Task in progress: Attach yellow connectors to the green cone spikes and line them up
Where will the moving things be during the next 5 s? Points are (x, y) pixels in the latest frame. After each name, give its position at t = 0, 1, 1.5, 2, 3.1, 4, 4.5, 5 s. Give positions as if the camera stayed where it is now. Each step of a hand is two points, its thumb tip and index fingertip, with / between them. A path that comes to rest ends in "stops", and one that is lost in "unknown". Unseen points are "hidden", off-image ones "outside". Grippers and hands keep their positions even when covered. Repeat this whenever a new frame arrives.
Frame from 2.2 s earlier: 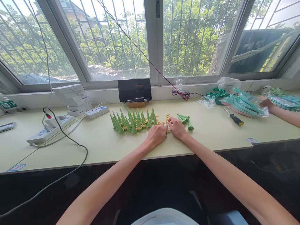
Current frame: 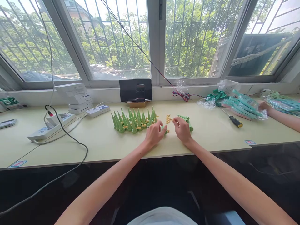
green cone spike: (165, 131) (166, 132) (166, 129) (167, 124) (168, 124) (153, 126) stops
small yellow connector: (172, 119) (172, 126) (173, 127) (172, 127) (171, 126) (157, 129) stops
left hand: (166, 126)/(163, 127) (170, 132)/(170, 130) (170, 131)/(170, 126) (171, 131)/(171, 126) (170, 131)/(168, 121) (157, 131)/(155, 131) (158, 132)/(157, 132) (159, 133)/(158, 132)
right hand: (174, 121)/(172, 122) (174, 127)/(173, 129) (176, 128)/(176, 130) (176, 127)/(176, 130) (173, 128)/(172, 130) (158, 129)/(160, 133) (158, 131)/(160, 136) (158, 130)/(161, 136)

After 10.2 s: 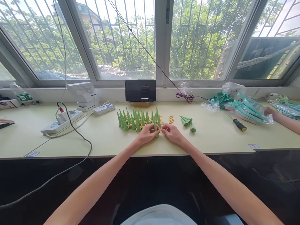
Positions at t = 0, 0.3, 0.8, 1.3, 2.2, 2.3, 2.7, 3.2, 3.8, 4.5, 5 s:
left hand: (160, 131)/(160, 130) (160, 132)/(161, 131) (161, 131)/(160, 131) (161, 132)/(161, 131) (161, 132)/(161, 131) (160, 132)/(161, 131) (161, 132)/(160, 131) (161, 132)/(161, 131) (160, 132)/(161, 132) (157, 127)/(156, 128) (154, 124)/(150, 122)

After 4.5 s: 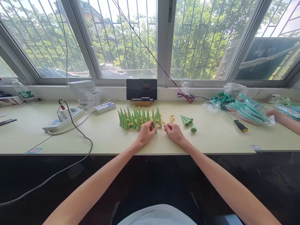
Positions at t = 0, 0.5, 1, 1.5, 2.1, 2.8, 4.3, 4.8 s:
green cone spike: (159, 123) (159, 123) (159, 123) (159, 123) (158, 122) (154, 122) stops
left hand: (158, 127)/(156, 127) (155, 124)/(151, 121) (157, 127)/(156, 131) (157, 128)/(157, 130) (156, 127)/(156, 130) (153, 127)/(153, 130) (164, 132)/(163, 136) (167, 130)/(166, 133)
right hand: (164, 125)/(166, 132) (164, 126)/(166, 133) (165, 126)/(165, 127) (163, 129)/(162, 123) (160, 130)/(158, 125) (156, 129)/(155, 127) (188, 124)/(192, 122) (192, 126)/(196, 125)

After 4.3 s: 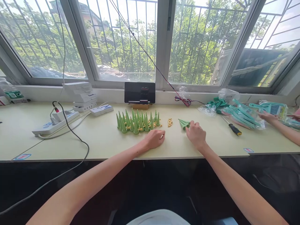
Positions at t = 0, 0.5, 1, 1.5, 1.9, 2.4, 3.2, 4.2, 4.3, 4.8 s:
green cone spike: hidden hidden (192, 131) (165, 120) (162, 122) (157, 119) (161, 120) (164, 123) stops
left hand: (164, 135)/(162, 139) (166, 133)/(166, 137) (167, 134)/(165, 139) (161, 123)/(163, 128) (165, 126)/(163, 125) (160, 123)/(158, 120) (162, 125)/(161, 121) (163, 128)/(165, 122) stops
right hand: (187, 127)/(190, 126) (190, 130)/(194, 129) (189, 130)/(190, 131) (162, 124)/(162, 119) (162, 129)/(162, 120) (161, 127)/(161, 122) (164, 129)/(160, 128) (166, 126)/(163, 126) stops

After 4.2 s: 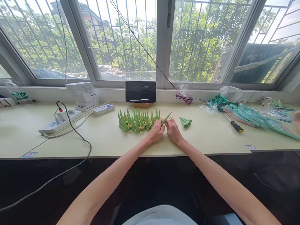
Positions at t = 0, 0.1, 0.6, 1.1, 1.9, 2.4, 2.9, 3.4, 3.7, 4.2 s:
right hand: (166, 124)/(163, 124) (166, 123)/(163, 124) (166, 124)/(164, 126) (167, 124)/(165, 123) (171, 123)/(168, 124) (169, 126)/(168, 127) (169, 123)/(166, 122) (169, 124)/(168, 125) (169, 123)/(169, 124) (169, 122)/(170, 125)

